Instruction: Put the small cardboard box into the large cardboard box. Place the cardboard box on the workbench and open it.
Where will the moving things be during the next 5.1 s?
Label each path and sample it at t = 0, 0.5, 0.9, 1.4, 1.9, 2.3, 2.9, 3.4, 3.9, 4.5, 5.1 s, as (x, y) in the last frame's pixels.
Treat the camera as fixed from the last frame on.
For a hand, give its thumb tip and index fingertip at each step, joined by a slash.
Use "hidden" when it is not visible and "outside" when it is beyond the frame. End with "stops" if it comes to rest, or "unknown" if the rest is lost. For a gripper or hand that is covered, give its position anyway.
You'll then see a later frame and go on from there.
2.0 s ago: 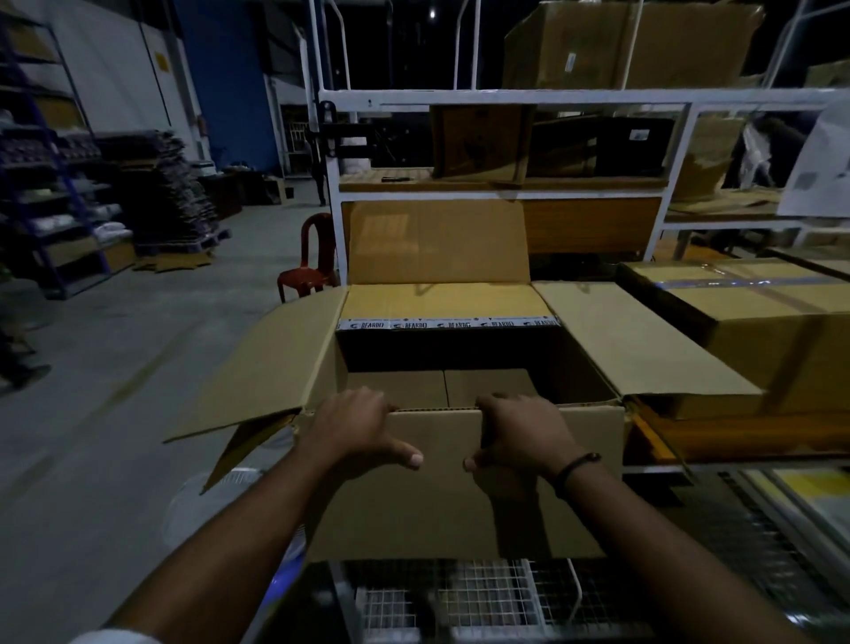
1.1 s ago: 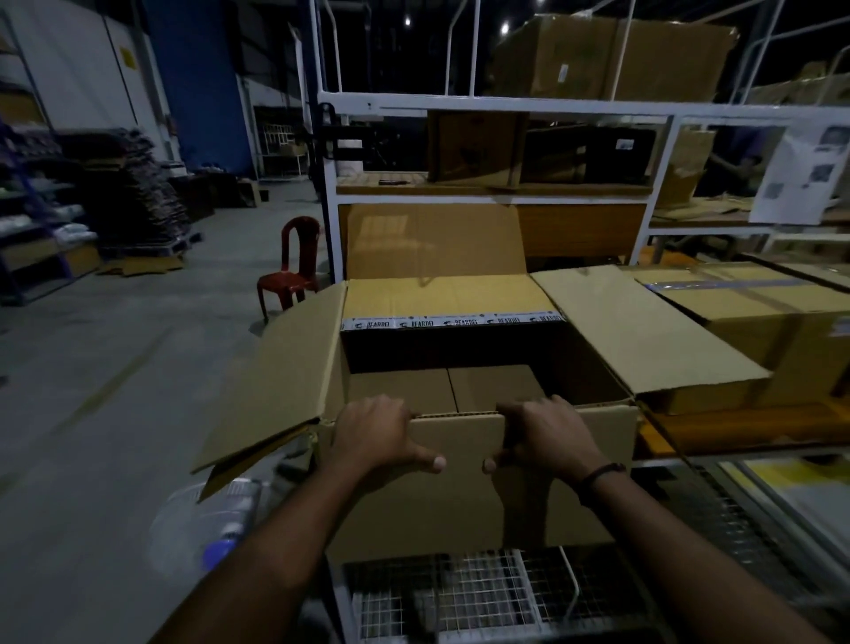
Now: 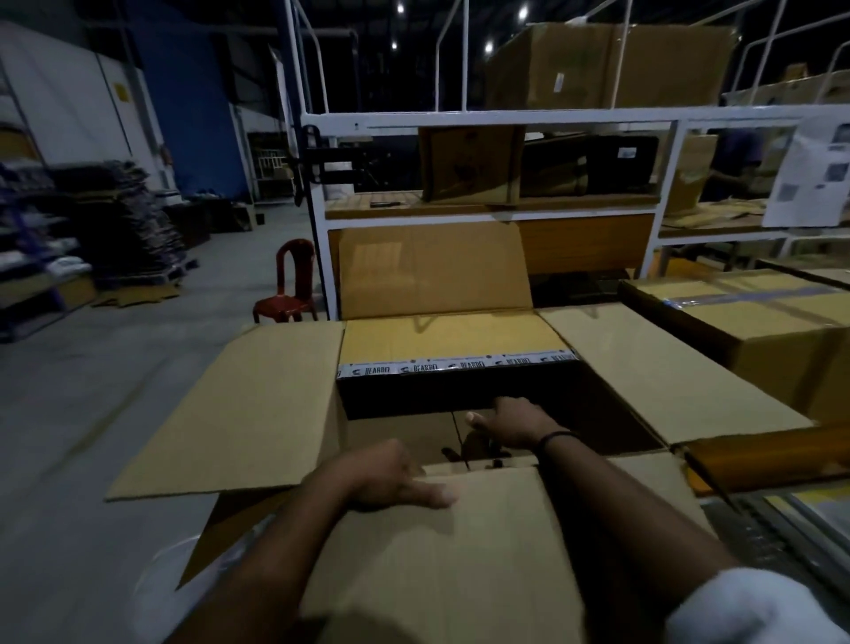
large open brown cardboard box: (465, 438) (446, 417) (443, 399) (438, 387) (439, 387) (439, 387) (438, 389) (435, 388) (443, 397) (464, 387) (464, 387)
left hand: (457, 489)/(404, 508) (434, 349)/(412, 311) (423, 308)/(406, 267) (416, 310)/(405, 270) (416, 317)/(405, 271) (415, 319)/(406, 271) (408, 310)/(406, 270) (404, 314)/(401, 282) (457, 340)/(453, 327) (645, 314)/(616, 301) (772, 363)/(728, 309)
right hand: (466, 417)/(489, 427) (466, 336)/(485, 306) (465, 300)/(475, 265) (466, 316)/(469, 282) (457, 304)/(457, 273) (464, 292)/(457, 273) (489, 289)/(487, 270) (507, 317)/(512, 279) (540, 335)/(542, 291) (702, 323)/(701, 291) (805, 306)/(800, 312)

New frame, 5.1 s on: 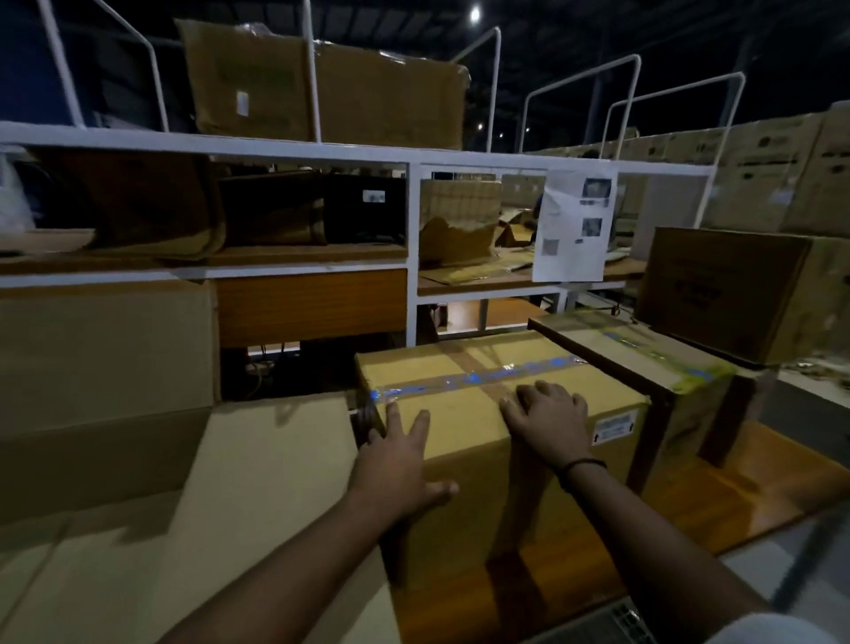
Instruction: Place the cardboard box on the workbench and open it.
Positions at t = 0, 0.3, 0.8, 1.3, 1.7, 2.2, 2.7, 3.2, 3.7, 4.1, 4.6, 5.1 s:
yellow cardboard box with white label: (498, 445) (498, 445) (498, 445) (498, 445) (498, 445) (500, 433) (509, 389) (472, 398) (483, 406) (504, 475) (499, 469) (491, 467)
left hand: (457, 486)/(423, 404) (457, 489)/(430, 401) (468, 479)/(437, 402) (484, 466)/(431, 400) (480, 491)/(429, 436) (449, 502)/(397, 472) (486, 424)/(407, 399) (434, 457)/(382, 432) (451, 397)/(383, 375) (526, 407)/(490, 390) (512, 397)/(485, 392) (499, 392)/(470, 392)
right hand: (506, 397)/(517, 397) (515, 391)/(530, 402) (533, 391)/(536, 395) (561, 407)/(552, 396) (602, 440)/(642, 395) (604, 451)/(633, 413) (634, 385)/(637, 357) (561, 417)/(586, 372) (569, 364)/(583, 333) (546, 388)/(542, 380) (551, 395)/(548, 348) (576, 379)/(577, 369)

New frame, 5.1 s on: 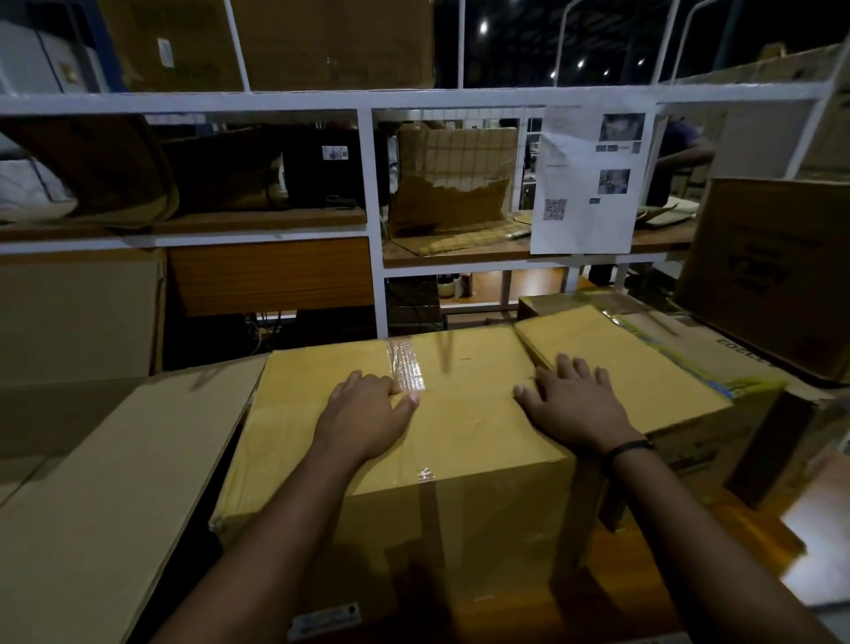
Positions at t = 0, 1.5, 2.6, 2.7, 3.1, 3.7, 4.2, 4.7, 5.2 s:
yellow cardboard box with white label: (425, 471) (428, 441) (430, 442) (433, 440) (425, 449) (421, 483) (413, 478) (405, 462) (406, 469)
left hand: (413, 393)/(393, 387) (452, 452)/(440, 469) (430, 479)/(402, 400) (426, 462)/(374, 380) (318, 422)/(257, 394) (425, 482)/(411, 465) (408, 389)/(393, 347) (373, 387)/(358, 334) (376, 398)/(357, 337)
right hand: (520, 385)/(539, 369) (437, 442)/(447, 452) (416, 445)/(430, 436) (417, 443)/(431, 432) (414, 442)/(426, 436) (394, 503)/(442, 527) (446, 374)/(446, 349) (429, 370)/(431, 331) (434, 379)/(430, 331)

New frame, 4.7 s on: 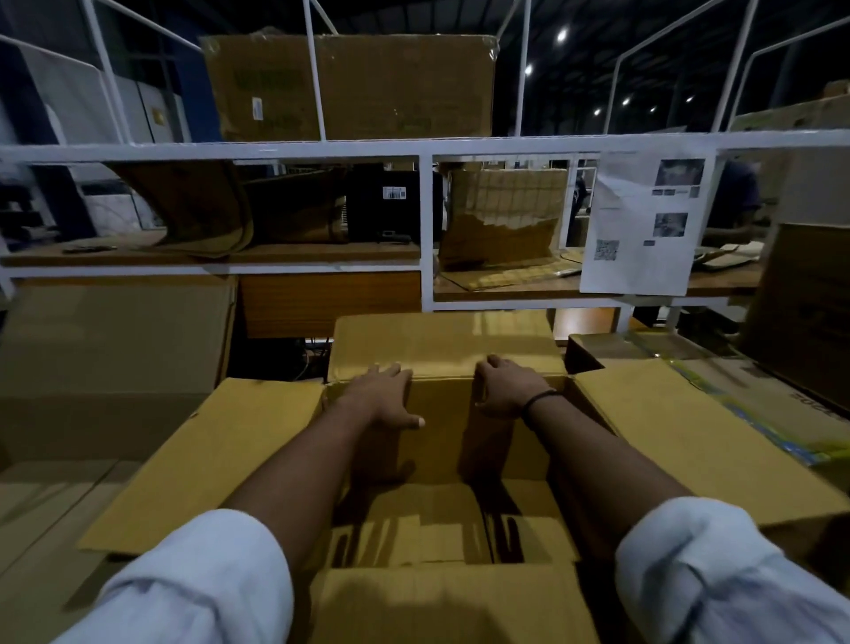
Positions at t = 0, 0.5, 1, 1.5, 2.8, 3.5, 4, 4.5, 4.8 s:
yellow cardboard box with white label: (449, 498) (449, 505) (450, 507) (463, 524) (459, 476) (455, 461) stops
left hand: (422, 419)/(409, 365) (424, 430)/(407, 368) (424, 431)/(407, 369) (464, 546)/(452, 572) (451, 469)/(438, 442) (371, 505)/(346, 466) (379, 516)/(336, 462) (388, 507)/(325, 439) (392, 507)/(332, 434)
right hand: (477, 405)/(479, 366) (481, 414)/(478, 366) (484, 420)/(482, 364) (468, 526)/(479, 530) (464, 599)/(473, 496) (503, 469)/(514, 436) (522, 514)/(600, 445) (534, 520)/(598, 436) (544, 511)/(592, 429)

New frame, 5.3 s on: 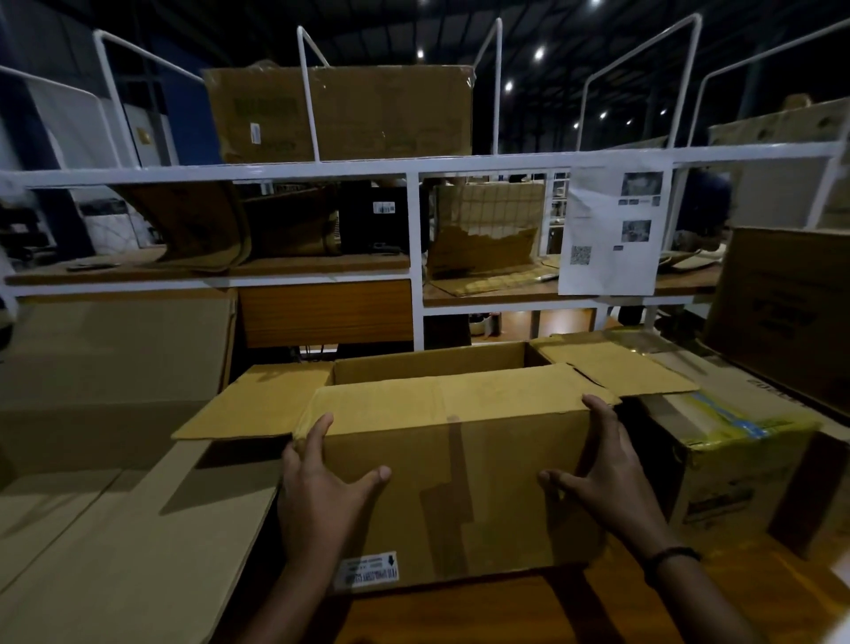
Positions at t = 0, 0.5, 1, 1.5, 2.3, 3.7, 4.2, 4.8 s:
yellow cardboard box with white label: (452, 458) (458, 347) (374, 286) (12, 356) outside outside outside outside
left hand: (388, 469)/(326, 412) (374, 340)/(310, 264) (254, 259)/(168, 147) outside outside outside outside outside
right hand: (545, 477)/(584, 395) (561, 378)/(629, 288) (484, 324)/(569, 221) (156, 381)/(228, 272) outside outside outside outside

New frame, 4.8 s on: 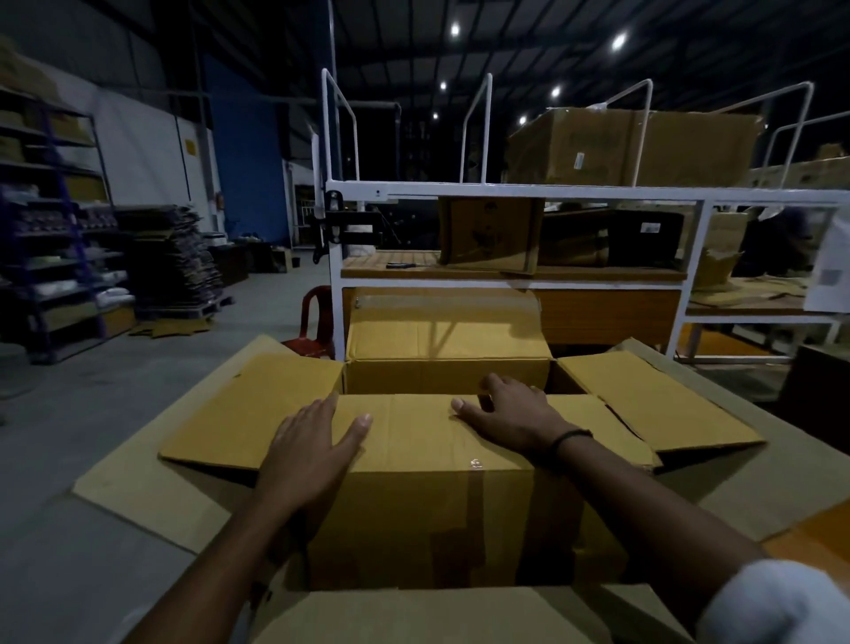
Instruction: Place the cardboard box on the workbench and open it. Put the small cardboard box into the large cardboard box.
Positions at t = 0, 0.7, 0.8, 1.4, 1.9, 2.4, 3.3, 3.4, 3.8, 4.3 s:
yellow cardboard box with white label: (452, 458) (454, 469) (453, 469) (452, 481) (452, 480) (588, 381) stops
small brown box with yellow and blue tape: (817, 392) (817, 392) (817, 392) (817, 392) (817, 392) (817, 392) (817, 392) (817, 392) (817, 392) outside
left hand: (367, 413)/(336, 389) (365, 402)/(369, 401) (384, 438)/(383, 429) (402, 485)/(395, 494) (447, 479)/(430, 477) (623, 442)/(600, 414) outside outside outside outside
right hand: (456, 401)/(479, 392) (496, 518)/(480, 467) (478, 518)/(478, 468) (456, 484)/(490, 501) (460, 474)/(490, 499) (635, 434)/(638, 450) outside outside outside outside

